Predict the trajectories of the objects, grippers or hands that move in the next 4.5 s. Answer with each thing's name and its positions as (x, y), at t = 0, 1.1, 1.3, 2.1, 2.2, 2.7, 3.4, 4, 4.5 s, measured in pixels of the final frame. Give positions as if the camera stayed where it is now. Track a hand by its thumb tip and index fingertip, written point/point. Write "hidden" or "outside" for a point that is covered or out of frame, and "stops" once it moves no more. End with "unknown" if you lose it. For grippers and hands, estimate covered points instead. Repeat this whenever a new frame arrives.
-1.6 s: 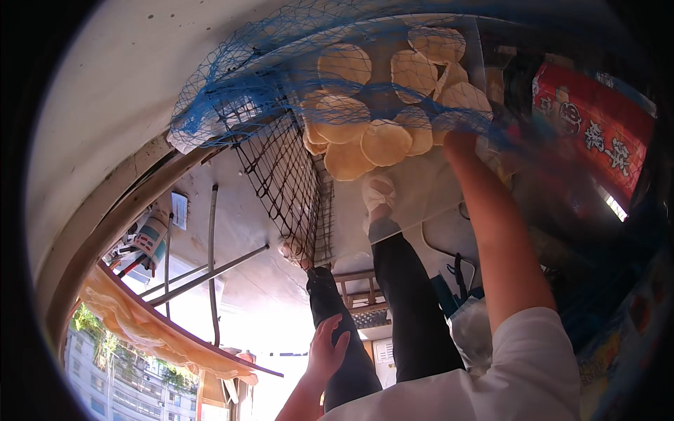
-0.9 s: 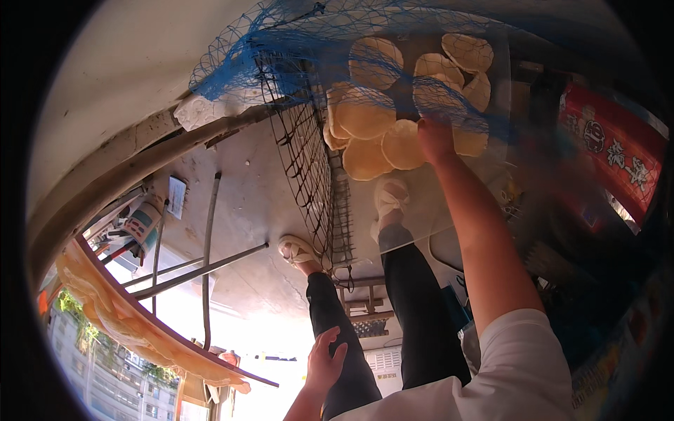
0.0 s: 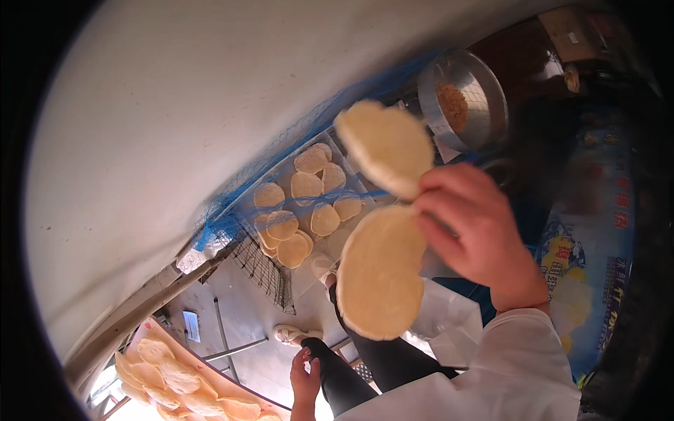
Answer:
pair of round flatbreads: (383, 219) (477, 101) (483, 104) stops
blue mesh net: (305, 189) (305, 189) (305, 189) (303, 223) (291, 211) (280, 197) (287, 224) (274, 232) (290, 291)
single round flatbread: (281, 224) (281, 224) (281, 224) (262, 235) (270, 234) (282, 212) (304, 211) (305, 204) (305, 204)
left hand: (317, 361)/(307, 350) (317, 372)/(306, 362) (316, 370)/(305, 359) (202, 238)/(205, 237) (201, 241)/(205, 237) (200, 242)/(204, 238) (202, 236)/(206, 236) (185, 253)/(201, 237) (199, 283)/(203, 278)
right hand: (412, 210)/(414, 207) (488, 93)/(489, 83) (501, 83)/(494, 75) (311, 243)/(326, 222) (309, 240)/(326, 225) (307, 218)/(309, 223) (351, 164)/(331, 173) (294, 230)/(287, 231) (307, 316)/(282, 328)

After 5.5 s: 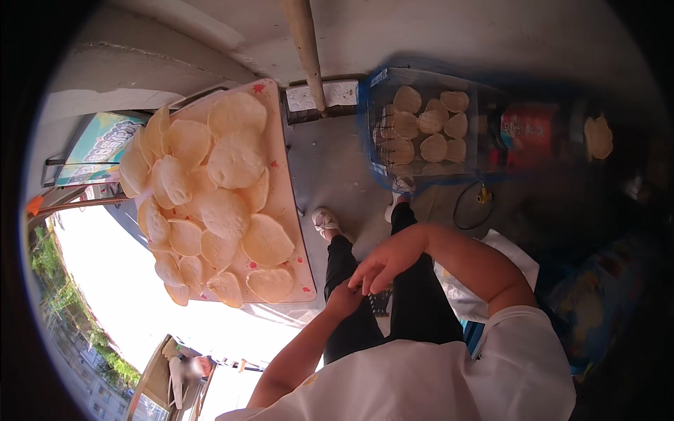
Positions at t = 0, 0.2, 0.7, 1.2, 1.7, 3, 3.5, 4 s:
left hand: (365, 288)/(360, 275) (354, 289)/(350, 275) (344, 301)/(341, 287) (370, 231)/(385, 229) (446, 265)/(442, 252) (337, 344)/(332, 333) (345, 335)/(342, 323) (351, 330)/(346, 320)
right hand: (386, 215)/(382, 214) (561, 162)/(554, 160) (351, 334)/(341, 321) (491, 174)/(506, 165) (408, 251)/(404, 250) (472, 260)/(475, 257) (467, 254)/(474, 253) (462, 248)/(465, 248)

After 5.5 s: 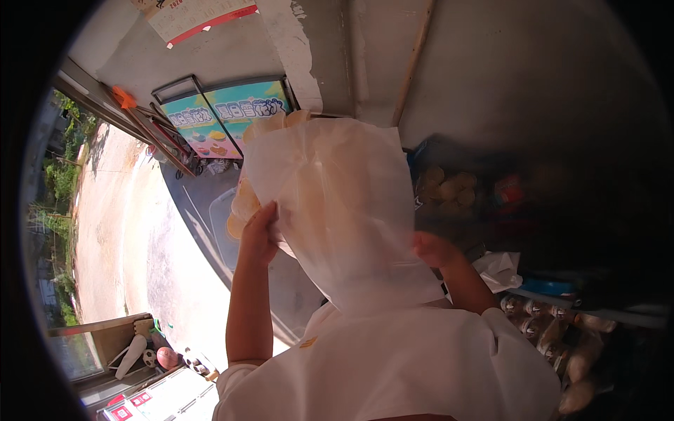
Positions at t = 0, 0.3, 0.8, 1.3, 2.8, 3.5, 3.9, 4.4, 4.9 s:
translucent white plastic bag: (337, 205) (332, 225) (402, 202) (399, 215) (247, 175) (228, 143) (293, 234) (244, 168) (203, 93)
left hand: (269, 205)/(280, 197) (260, 221)/(270, 214) (309, 253)/(311, 240) (325, 251)/(322, 227) (236, 169)/(239, 168) (199, 144)/(201, 125) (268, 216)/(271, 209) (248, 206)/(257, 190) (194, 128)/(192, 109)
right hand: (415, 245)/(389, 245) (415, 268)/(391, 268) (412, 246)/(409, 238) (418, 275)/(422, 259) (298, 129)/(296, 127) (281, 82)/(261, 77) (332, 180)/(334, 176) (322, 157)/(317, 157) (276, 58)/(254, 49)

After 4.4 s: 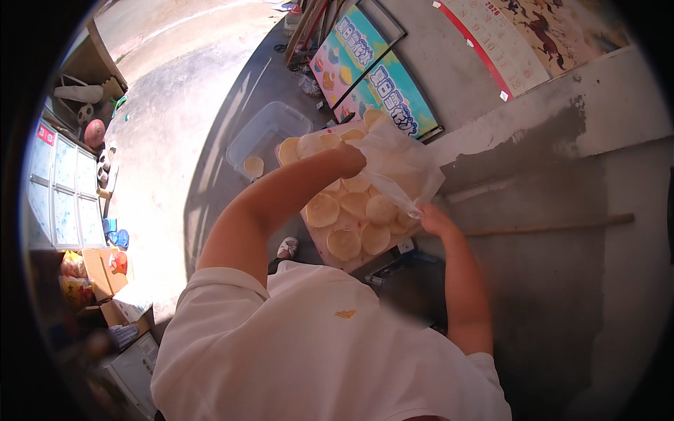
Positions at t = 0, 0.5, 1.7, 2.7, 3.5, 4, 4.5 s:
translucent white plastic bag: (400, 166) (470, 114) (444, 294) (403, 199) (463, 102) (436, 122) (406, 154)
left hand: (342, 171)/(357, 169) (439, 115)/(457, 110) (473, 330)/(509, 315) (378, 160)/(381, 153) (405, 72)/(429, 69) (400, 68)/(426, 62) (387, 108)/(391, 102)
right hand: (420, 216)/(414, 209) (504, 167)/(508, 147) (486, 298)/(487, 287) (441, 203)/(442, 203) (494, 144)/(502, 124) (499, 140)/(506, 120) (469, 155)/(466, 148)

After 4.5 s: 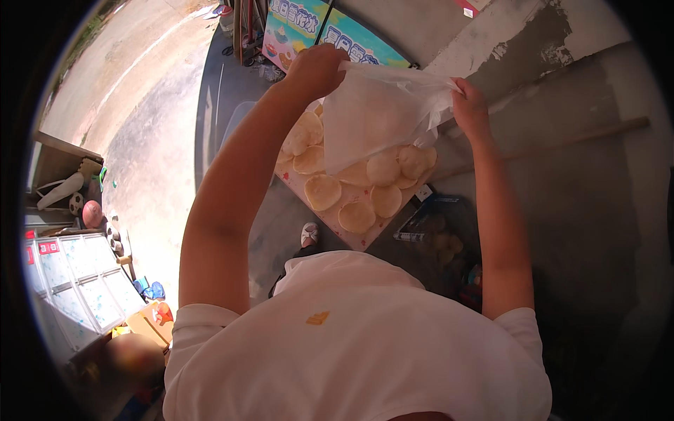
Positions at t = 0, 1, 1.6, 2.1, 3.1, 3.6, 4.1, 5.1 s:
translucent white plastic bag: (381, 111) (355, 163) (387, 93) (464, 63) (364, 177) (390, 116) (431, 83) (377, 169)
left hand: (340, 70)/(343, 62) (312, 143)/(322, 143) (314, 89)/(338, 83) (355, 4)/outside (318, 160)/(321, 153) (318, 132)/(329, 127) (349, 48)/(377, 27) (333, 138)/(339, 129)
right hand: (453, 89)/(448, 82) (401, 183)/(403, 181) (390, 160)/(387, 146) (504, 122)/(518, 96) (399, 186)/(400, 186) (406, 178)/(409, 151) (505, 120)/(512, 95) (411, 175)/(412, 172)

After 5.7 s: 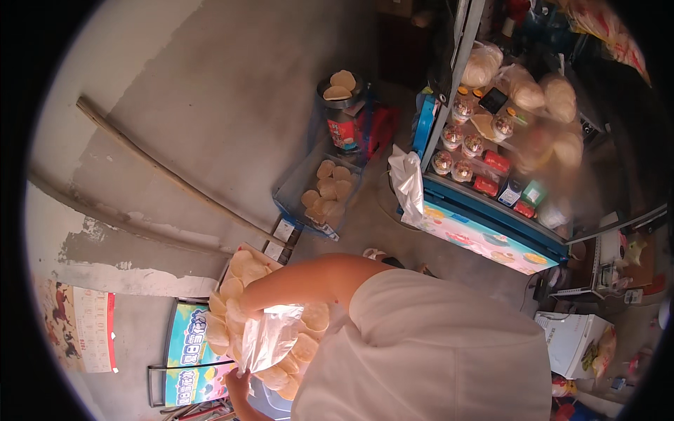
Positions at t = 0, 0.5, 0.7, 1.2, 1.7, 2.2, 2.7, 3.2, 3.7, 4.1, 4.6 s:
translucent white plastic bag: (269, 337) (236, 336) (255, 348) (261, 347) (138, 375) (214, 345) (243, 372) (197, 363) (279, 345) (181, 362) (179, 357)
left hand: (246, 371)/(243, 371) (247, 380)/(239, 377) (234, 382)/(226, 380) (271, 386)/(268, 378) outside (216, 392)/(207, 382) (214, 398)/(208, 389) (193, 409)/(180, 404) (263, 392)/(259, 383) (203, 405)/(193, 403) (188, 413)/(178, 408)
right hand: (257, 315)/(256, 313) (268, 331)/(256, 323) (251, 331)/(238, 319) (274, 312)/(273, 309) (190, 298)/(188, 298) (208, 282)/(199, 283) (276, 336)/(242, 330) (163, 321)/(160, 324) (259, 315)/(263, 306) (190, 329)/(171, 337) (177, 321)/(165, 323)

